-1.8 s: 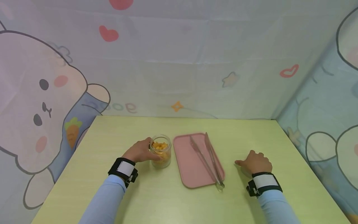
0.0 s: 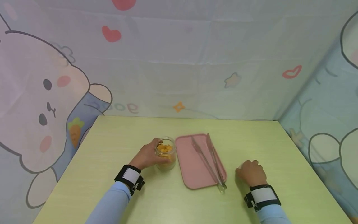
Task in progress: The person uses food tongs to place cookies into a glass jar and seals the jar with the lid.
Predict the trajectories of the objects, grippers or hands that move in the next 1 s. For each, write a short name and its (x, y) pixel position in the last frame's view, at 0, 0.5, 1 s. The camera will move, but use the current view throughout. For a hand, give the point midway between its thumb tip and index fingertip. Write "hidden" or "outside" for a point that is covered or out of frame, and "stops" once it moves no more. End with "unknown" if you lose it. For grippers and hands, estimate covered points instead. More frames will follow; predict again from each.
white round jar lid: hidden (235, 155) (208, 142)
right hand: (243, 165) (234, 152) (210, 138)

